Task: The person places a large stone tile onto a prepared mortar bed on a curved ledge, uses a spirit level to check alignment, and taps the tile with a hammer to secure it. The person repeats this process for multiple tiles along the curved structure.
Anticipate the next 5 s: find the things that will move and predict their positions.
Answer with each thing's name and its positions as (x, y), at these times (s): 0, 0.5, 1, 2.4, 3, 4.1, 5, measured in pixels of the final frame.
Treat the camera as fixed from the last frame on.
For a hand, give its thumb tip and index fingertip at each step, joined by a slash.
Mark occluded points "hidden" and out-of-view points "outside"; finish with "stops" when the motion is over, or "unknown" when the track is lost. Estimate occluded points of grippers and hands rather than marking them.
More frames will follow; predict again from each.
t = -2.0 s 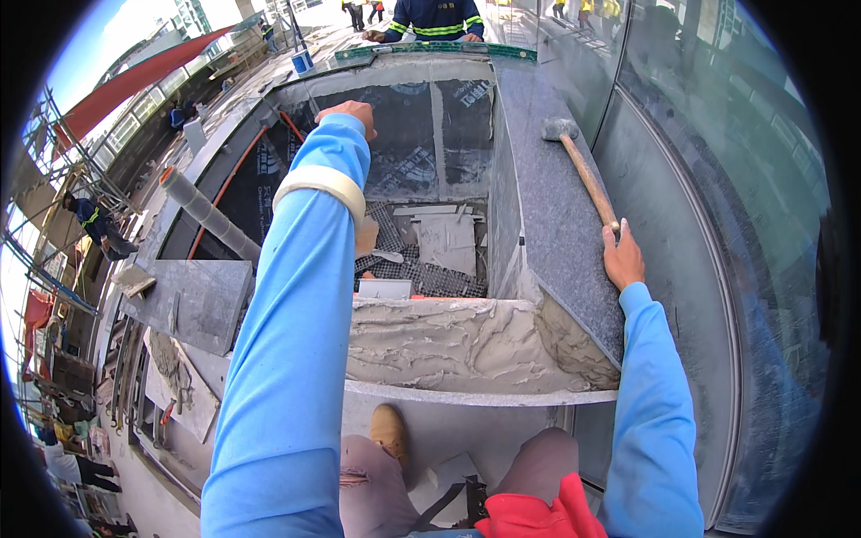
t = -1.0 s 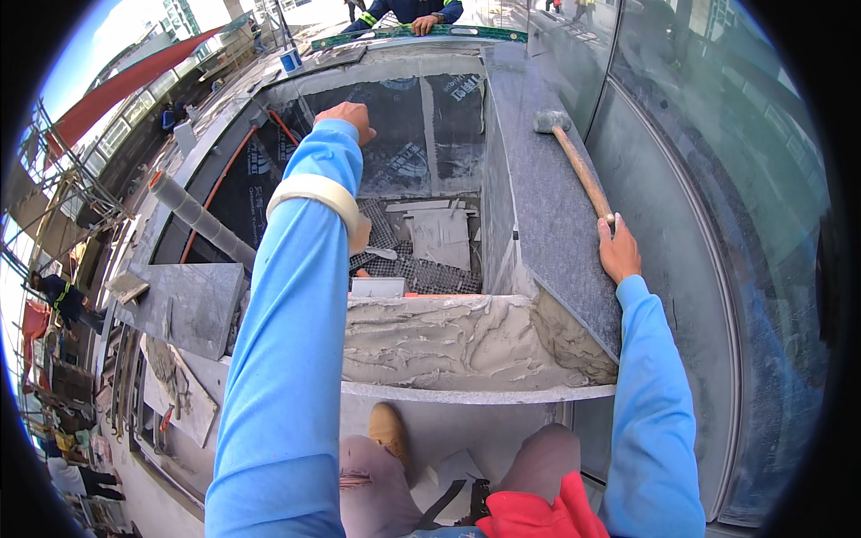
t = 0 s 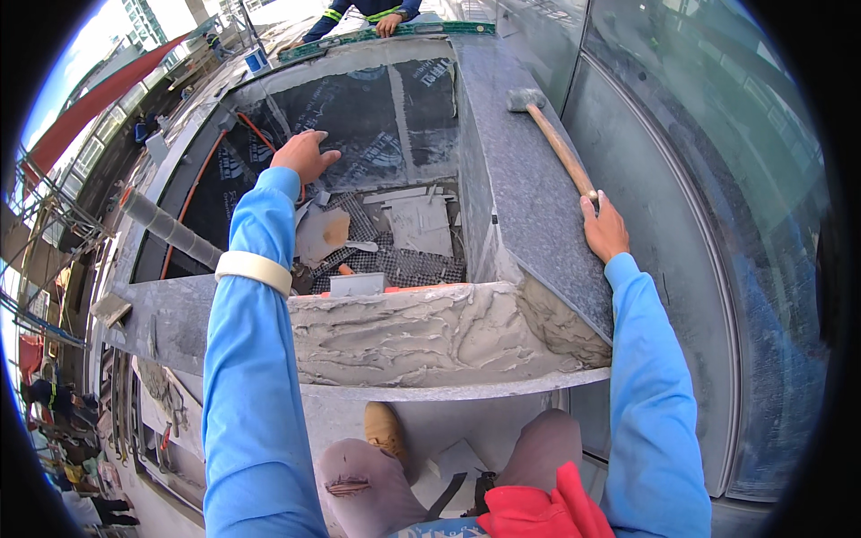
wooden-handled mallet: (556, 141) (556, 142) (560, 142) (564, 140) (567, 140) hidden (534, 134)
left hand: (335, 155)/(320, 134) (226, 310)/(210, 294) (225, 310)/(215, 290) (424, 133)/(431, 130) (506, 221)/(495, 221) (515, 222)/(507, 221) (507, 224)/(508, 216)
right hand: (586, 200)/(604, 193) (586, 200)/(604, 194) (590, 201)/(607, 194) (590, 202)/(610, 197) (597, 201)/(605, 199) (418, 115)/(436, 93) (508, 199)/(499, 205)

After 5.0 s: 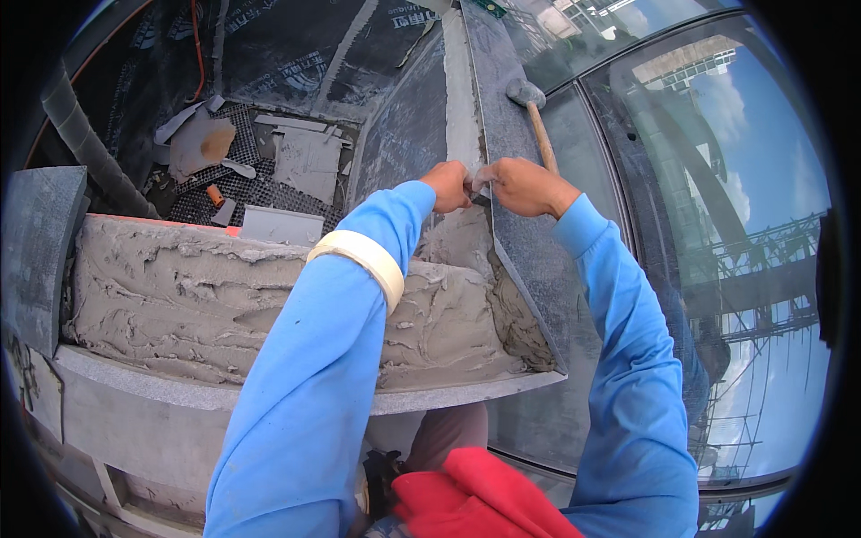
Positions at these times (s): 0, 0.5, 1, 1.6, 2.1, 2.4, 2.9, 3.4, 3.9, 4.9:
wooden-handled mallet: (540, 132) (540, 132) (542, 137) (541, 140) (541, 137) (542, 138) (543, 138) (548, 137) (557, 171) (554, 172)
left hand: (466, 203)/(467, 194) (463, 204)/(463, 194) (464, 203)/(467, 193) (463, 202)/(464, 194) (463, 204)/(466, 194) (463, 203)/(466, 193) (461, 204)/(464, 195) (484, 194)/(467, 197) stops
right hand: (500, 184)/(480, 184) (499, 191)/(486, 185) (548, 186)/(562, 170) (555, 200)/(565, 192) (556, 201)/(567, 193) (556, 200)/(566, 192) (556, 201)/(566, 193) (554, 204)/(563, 184) (556, 247)/(566, 224) (544, 254)/(552, 229)

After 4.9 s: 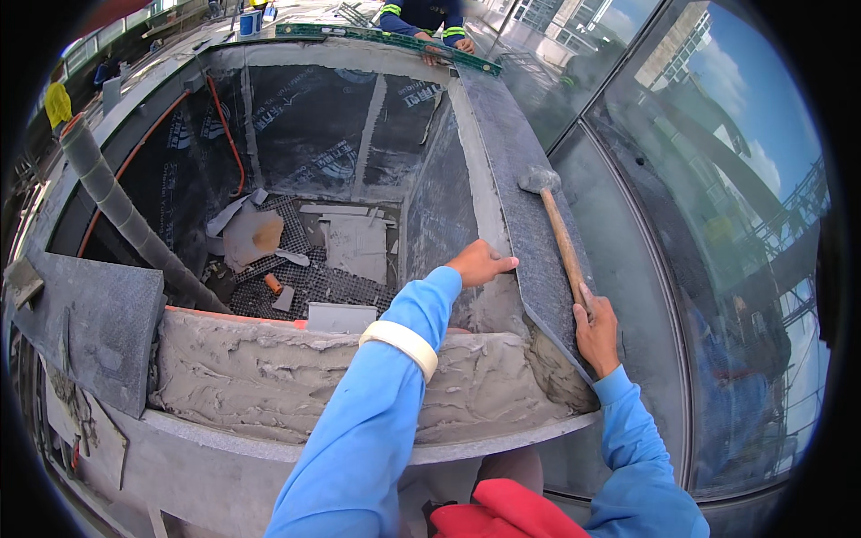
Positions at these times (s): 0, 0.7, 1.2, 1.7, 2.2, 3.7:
wooden-handled mallet: (560, 234) (508, 117) (508, 117) hidden hidden hidden
left hand: (517, 263)/(499, 267) (515, 264)/(498, 270) (514, 263)/(496, 267) (514, 263)/(495, 267) (512, 275)/(493, 276) (514, 272)/(486, 283)
right hand: (576, 303)/(580, 279) (521, 240)/(533, 217) (566, 255)/(575, 243) (566, 254)/(576, 243) (581, 257)/(580, 247) (587, 259)/(577, 271)

